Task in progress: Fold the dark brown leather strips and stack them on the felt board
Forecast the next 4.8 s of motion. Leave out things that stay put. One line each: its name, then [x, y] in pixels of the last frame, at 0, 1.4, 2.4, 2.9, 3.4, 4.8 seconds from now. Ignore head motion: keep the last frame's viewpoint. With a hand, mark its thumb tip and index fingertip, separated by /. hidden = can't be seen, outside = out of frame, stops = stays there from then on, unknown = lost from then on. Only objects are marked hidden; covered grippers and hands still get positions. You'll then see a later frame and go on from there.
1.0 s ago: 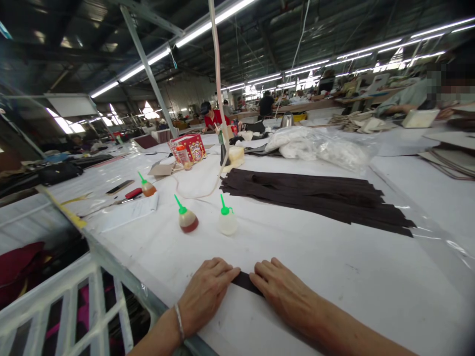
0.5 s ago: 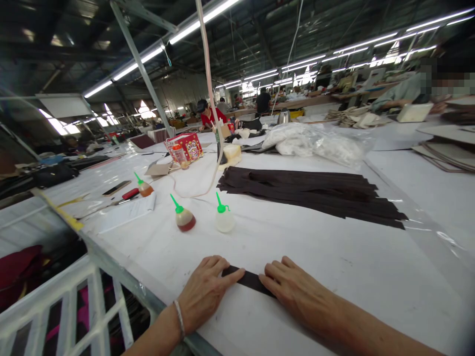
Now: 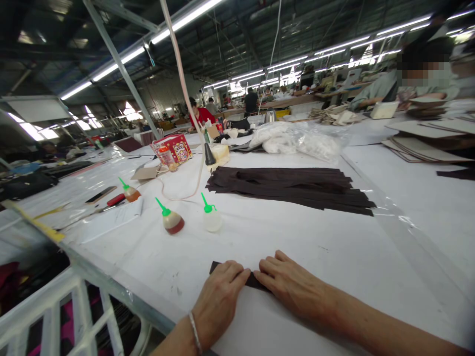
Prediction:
dark brown leather strip: [327, 309] [394, 335] [407, 346] [398, 339] [391, 341] [378, 336]
left hand: [235, 281]/[250, 271] [271, 295]/[298, 283] [269, 299]/[311, 291] [337, 320]/[360, 313] [334, 325]/[368, 315] [364, 334]/[409, 343]
right hand: [266, 282]/[259, 285] [328, 304]/[330, 315] [381, 329]/[386, 344] [389, 330]/[392, 340] [415, 342]/outside outside

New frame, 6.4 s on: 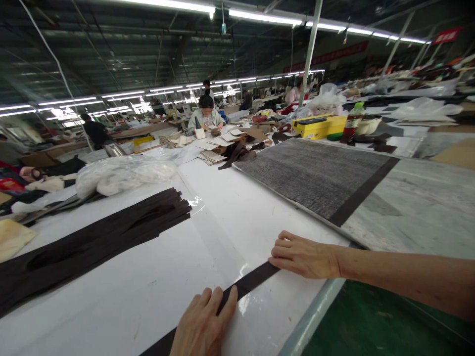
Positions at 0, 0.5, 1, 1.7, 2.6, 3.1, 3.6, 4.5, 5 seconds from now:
dark brown leather strip: [197, 318] [204, 311] [192, 322] [169, 342] outside outside outside outside outside
left hand: [207, 316]/[235, 288] [214, 308]/[234, 289] [212, 315]/[233, 289] [179, 343]/[198, 311] unknown
right hand: [280, 263]/[273, 265] [295, 249]/[283, 252] [278, 274]/[262, 271] [269, 285]/[257, 276] [220, 354]/[217, 345] [236, 340]/[237, 336] [225, 336]/[224, 337] [227, 343]/[218, 347] [229, 347]/[219, 352]

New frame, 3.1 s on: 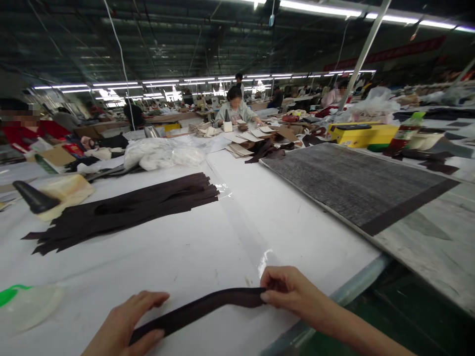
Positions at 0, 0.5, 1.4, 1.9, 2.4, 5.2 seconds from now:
dark brown leather strip: [169, 322] [159, 324] [146, 323] [143, 323] [148, 328] hidden
right hand: [265, 300]/[266, 298] [257, 293]/[256, 295] [259, 298]/[252, 299] [261, 302]/[253, 302] [253, 298]/[254, 296] [380, 230]/[376, 226]

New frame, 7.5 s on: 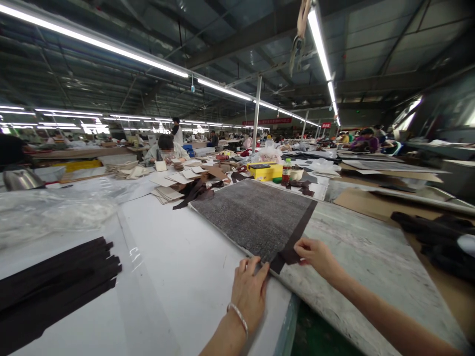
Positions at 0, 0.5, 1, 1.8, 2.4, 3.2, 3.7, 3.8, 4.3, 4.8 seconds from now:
dark brown leather strip: [301, 227] [338, 223] [390, 216] outside hidden hidden hidden outside outside hidden
left hand: [260, 282]/[271, 264] [258, 284]/[271, 264] [253, 268]/[255, 256] outside unknown

